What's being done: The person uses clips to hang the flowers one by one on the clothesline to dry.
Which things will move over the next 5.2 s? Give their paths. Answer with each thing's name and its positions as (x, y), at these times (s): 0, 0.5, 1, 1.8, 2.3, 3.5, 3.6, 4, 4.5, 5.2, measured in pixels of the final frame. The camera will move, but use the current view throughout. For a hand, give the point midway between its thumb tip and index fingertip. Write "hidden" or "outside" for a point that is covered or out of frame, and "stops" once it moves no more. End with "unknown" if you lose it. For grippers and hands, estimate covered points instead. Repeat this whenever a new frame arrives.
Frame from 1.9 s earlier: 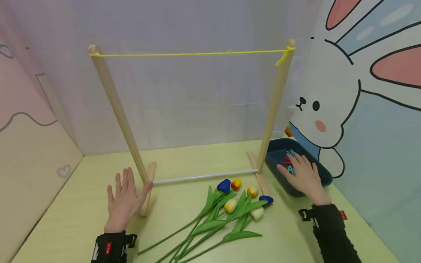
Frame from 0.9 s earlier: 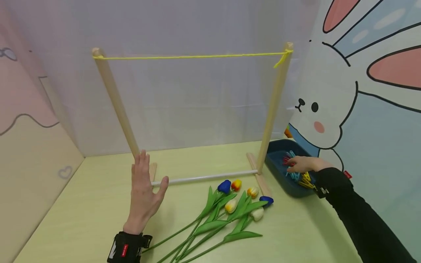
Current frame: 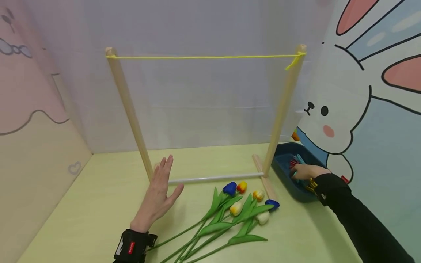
blue tulip: (205, 218) (205, 218) (205, 218) (205, 218) (205, 218) (201, 215) (201, 215) (197, 210) (189, 189) (177, 163)
teal clothespin: (295, 175) (295, 174) (293, 168) (287, 166) (271, 167) (280, 164) stops
left hand: (175, 172) (178, 176) (181, 182) (189, 213) (189, 230) (187, 227) (187, 225) (184, 219) (177, 195) (164, 172)
right hand: (291, 178) (291, 178) (289, 171) (289, 158) (273, 161) (281, 155) stops

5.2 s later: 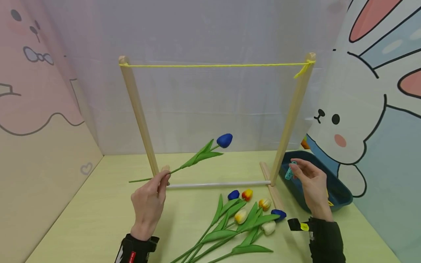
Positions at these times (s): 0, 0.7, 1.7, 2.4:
blue tulip: (182, 167) (170, 169) (156, 157) hidden
teal clothespin: (290, 172) (292, 171) (282, 147) hidden
left hand: (170, 175) (157, 171) (150, 153) unknown
right hand: (290, 163) (292, 163) (287, 146) unknown

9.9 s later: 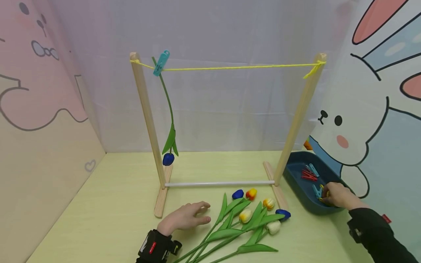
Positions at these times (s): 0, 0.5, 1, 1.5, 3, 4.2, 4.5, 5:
yellow clothespin: (325, 197) (323, 191) (321, 186) (320, 182) (285, 172) (289, 174) stops

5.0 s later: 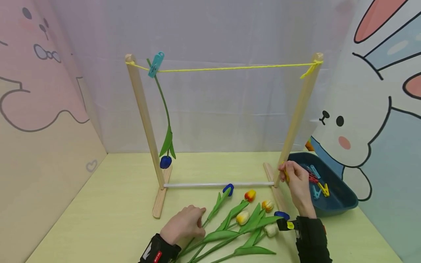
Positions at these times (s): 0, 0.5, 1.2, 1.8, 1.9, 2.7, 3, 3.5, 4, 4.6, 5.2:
blue tulip: (205, 224) (204, 218) (205, 208) (204, 195) (202, 193) (201, 183) (200, 182) (195, 177) (189, 175) (187, 171) (183, 154)
yellow clothespin: (287, 175) (288, 175) (289, 174) (289, 172) (289, 172) (287, 170) (288, 173) (288, 173) (286, 170) (283, 167) (264, 148)
left hand: (202, 229) (198, 227) (199, 211) (198, 199) (197, 197) (196, 189) (193, 185) (187, 180) (182, 175) (179, 173) (178, 154)
right hand: (283, 165) (284, 165) (286, 165) (288, 165) (287, 165) (285, 165) (284, 165) (283, 164) (284, 159) (280, 160) (267, 147)

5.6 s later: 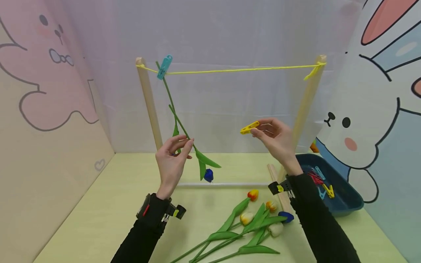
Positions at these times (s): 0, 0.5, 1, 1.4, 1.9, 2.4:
blue tulip: (191, 142) (190, 130) (189, 120) (189, 114) (188, 110) (188, 110)
yellow clothespin: (249, 128) (234, 103) (225, 87) (218, 78) (209, 66) (192, 65)
left hand: (189, 141) (188, 127) (188, 119) (189, 111) (187, 108) (188, 106)
right hand: (255, 128) (240, 104) (229, 89) (223, 77) (212, 62) (197, 57)

